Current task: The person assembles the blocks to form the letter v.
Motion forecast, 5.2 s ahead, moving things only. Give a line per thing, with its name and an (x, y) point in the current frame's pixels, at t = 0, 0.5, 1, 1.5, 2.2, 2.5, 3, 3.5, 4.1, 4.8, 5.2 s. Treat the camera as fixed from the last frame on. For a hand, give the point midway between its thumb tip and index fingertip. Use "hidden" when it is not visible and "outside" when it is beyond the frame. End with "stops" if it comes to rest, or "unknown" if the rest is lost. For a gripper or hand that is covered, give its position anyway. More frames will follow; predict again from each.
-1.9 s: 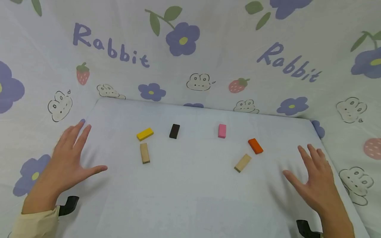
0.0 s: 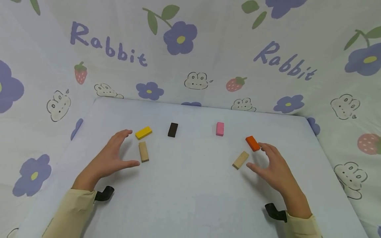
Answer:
left hand: (145, 144) (147, 145) (150, 146) (150, 148) (151, 148) (152, 148) (151, 149) (151, 150) (153, 151) stops
right hand: (250, 151) (246, 153) (244, 154) (242, 155) (241, 156) (241, 156) (241, 156) stops

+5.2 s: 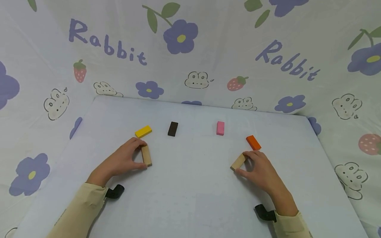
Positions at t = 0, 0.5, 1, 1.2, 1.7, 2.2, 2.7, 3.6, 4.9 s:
plain wooden block: (146, 156) (148, 156) (149, 157) (149, 157) (152, 158) (153, 158) (156, 159) (161, 162) (170, 167)
plain wooden block: (238, 162) (236, 163) (234, 163) (234, 163) (231, 164) (229, 165) (225, 166) (219, 167) (209, 170)
left hand: (154, 153) (155, 153) (156, 154) (156, 154) (159, 155) (160, 155) (163, 156) (167, 158) (176, 163)
right hand: (239, 158) (237, 159) (236, 159) (235, 159) (233, 160) (231, 161) (227, 162) (221, 164) (212, 167)

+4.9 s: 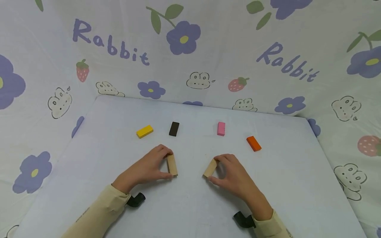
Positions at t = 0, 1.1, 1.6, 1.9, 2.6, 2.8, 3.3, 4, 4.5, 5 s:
plain wooden block: (172, 165) (180, 166) (184, 167) (184, 167) stops
plain wooden block: (210, 168) (204, 169) (201, 169) stops
left hand: (178, 162) (184, 162) (188, 163) (189, 163) (190, 162) (190, 162) (190, 162) (191, 159) (198, 174) (201, 184)
right hand: (213, 165) (207, 165) (205, 165) (204, 165) (204, 165) (204, 164) (203, 164) (204, 163) (213, 161) (216, 161)

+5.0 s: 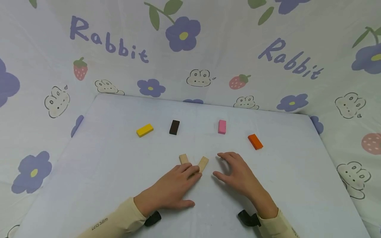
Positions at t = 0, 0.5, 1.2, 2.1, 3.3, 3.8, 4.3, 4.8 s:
right hand: (217, 160) (220, 157) (241, 145) (256, 138) (254, 139) (251, 139) stops

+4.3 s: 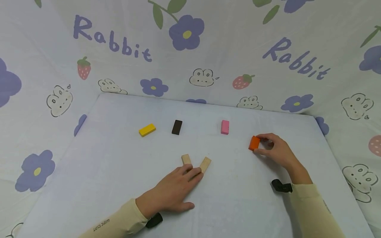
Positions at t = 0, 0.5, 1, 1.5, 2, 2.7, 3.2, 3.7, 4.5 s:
orange block: (254, 143) (254, 143) (254, 143) (250, 142) (245, 143) (240, 147) (237, 147) (235, 148) (231, 149)
right hand: (253, 141) (253, 141) (253, 141) (250, 140) (245, 142) (241, 145) (239, 146) (236, 146) (232, 146)

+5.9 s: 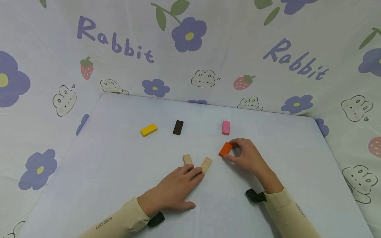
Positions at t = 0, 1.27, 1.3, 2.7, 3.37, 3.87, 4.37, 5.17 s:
orange block: (226, 149) (219, 151) (219, 151) (215, 151) stops
right hand: (228, 147) (222, 148) (222, 148) (217, 148) stops

